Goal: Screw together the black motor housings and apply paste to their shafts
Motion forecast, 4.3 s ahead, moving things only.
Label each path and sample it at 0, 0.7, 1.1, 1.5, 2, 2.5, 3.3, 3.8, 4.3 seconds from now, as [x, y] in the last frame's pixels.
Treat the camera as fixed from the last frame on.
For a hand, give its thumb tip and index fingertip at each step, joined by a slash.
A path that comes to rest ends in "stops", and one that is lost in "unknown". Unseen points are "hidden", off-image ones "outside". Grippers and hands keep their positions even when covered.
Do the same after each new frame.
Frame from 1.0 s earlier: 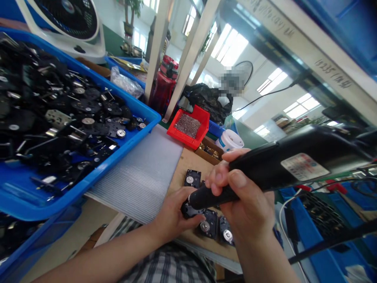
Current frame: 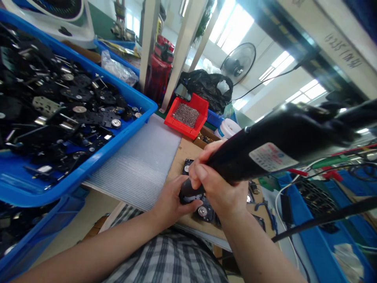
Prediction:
black electric screwdriver: [265, 151] [300, 153] [290, 148] [286, 147] [276, 147] [349, 198] [308, 194] [275, 183] [276, 183]
black motor housing: [187, 197] [195, 188] [195, 188] [195, 188] [196, 187] [198, 188] [202, 189] [195, 187] [192, 186]
left hand: [201, 202]/[196, 188] [196, 197]/[199, 193] [196, 197]/[200, 192] [197, 197]/[200, 192] [196, 197]/[200, 192] [199, 189]/[200, 192] [205, 186]/[199, 192] [200, 188]/[197, 193] [195, 190]/[195, 193]
right hand: [191, 168]/[204, 158] [271, 146]/[264, 141] [261, 144]/[258, 140] [232, 151]/[242, 148] [230, 150]/[237, 145] [329, 185]/[312, 177] [307, 180]/[291, 176] [277, 171]/[265, 168] [277, 171]/[267, 169]

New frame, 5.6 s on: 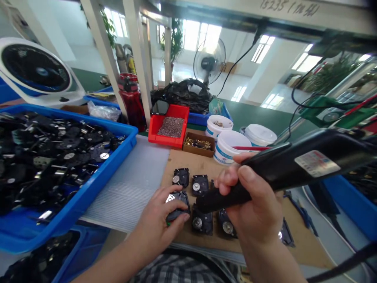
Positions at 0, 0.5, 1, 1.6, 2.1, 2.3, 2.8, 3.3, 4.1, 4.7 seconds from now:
black electric screwdriver: [283, 168] [269, 176] [253, 180] [271, 191] [280, 179] [271, 179] [269, 179] [274, 178] [264, 174] [251, 169]
black motor housing: [177, 205] [183, 201] [191, 203] [191, 203] [189, 204] [187, 203] [187, 200] [187, 199] [183, 203] [182, 208]
left hand: [182, 213]/[187, 213] [185, 205]/[187, 211] [188, 191]/[192, 199] [212, 203]/[221, 214] [183, 204]/[190, 209] [185, 204]/[191, 207] [184, 205]/[192, 207] [189, 209]/[195, 210] [183, 211]/[189, 216] [185, 213]/[189, 219]
right hand: [241, 168]/[239, 161] [244, 167]/[242, 165] [218, 194]/[227, 180] [230, 213]/[237, 199] [254, 171]/[254, 165] [247, 172]/[248, 166] [247, 171]/[247, 166] [249, 170]/[250, 165] [235, 169]/[238, 163] [221, 165]/[227, 160]

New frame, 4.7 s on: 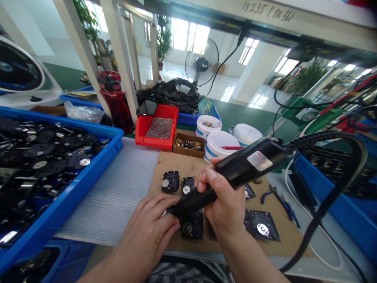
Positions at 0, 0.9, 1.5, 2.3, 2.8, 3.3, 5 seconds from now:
black electric screwdriver: [236, 173] [233, 193] [218, 204] [196, 200] [216, 189] [326, 225] [127, 181]
black motor housing: [171, 215] [171, 215] [172, 216] [172, 219] [171, 220] [136, 170] [131, 171]
black motor housing: [170, 182] [170, 182] [170, 182] [170, 182] [170, 182] [170, 182] [157, 231]
left hand: [174, 221]/[178, 227] [173, 229]/[176, 225] [175, 228]/[176, 224] [177, 229]/[176, 219] [175, 234]/[176, 223] [147, 172]/[141, 155] [171, 236]/[170, 209]
right hand: [206, 171]/[213, 164] [215, 187]/[217, 174] [195, 199]/[205, 187] [175, 198]/[183, 191] [201, 193]/[199, 173] unknown

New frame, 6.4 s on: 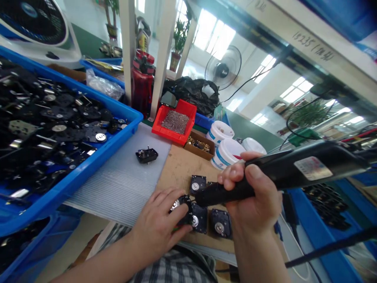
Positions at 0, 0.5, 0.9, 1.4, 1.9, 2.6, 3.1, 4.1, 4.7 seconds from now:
black electric screwdriver: [280, 173] [277, 170] [271, 168] [257, 170] [238, 175] [271, 195] [258, 201] [308, 203] outside
black motor housing: [182, 208] [182, 208] [182, 208] [184, 209] [184, 209] [183, 210] [184, 210] [180, 206] [152, 172]
left hand: [187, 223]/[187, 211] [185, 218]/[185, 215] [187, 216]/[186, 214] [187, 216]/[186, 214] [187, 217]/[186, 214] [185, 216]/[186, 213] [186, 217]/[186, 214] [183, 210]/[185, 202] [208, 220]/[203, 182]
right hand: [248, 165]/[244, 157] [250, 165]/[245, 157] [242, 164]/[240, 156] [222, 171]/[231, 164] [217, 172]/[226, 166] [271, 191]/[263, 175] [251, 199]/[250, 188] [301, 201]/[289, 181] outside

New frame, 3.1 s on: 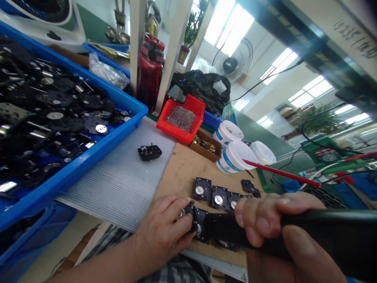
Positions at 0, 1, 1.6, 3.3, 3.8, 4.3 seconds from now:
black electric screwdriver: [306, 236] outside hidden hidden [262, 186] [248, 196]
black motor housing: [187, 217] [184, 213] [155, 170] stops
black motor housing: [201, 226] [201, 226] [202, 218] [177, 217] stops
left hand: [190, 225]/[190, 221] [187, 218]/[191, 210] [214, 230]/[210, 187] [186, 230]/[188, 202] [186, 227]/[185, 206] [184, 227]/[185, 203]
right hand: [296, 232]/[288, 212] outside/[347, 210] outside [193, 192]/[208, 170] [154, 207]/[175, 190] [173, 208]/[189, 184]

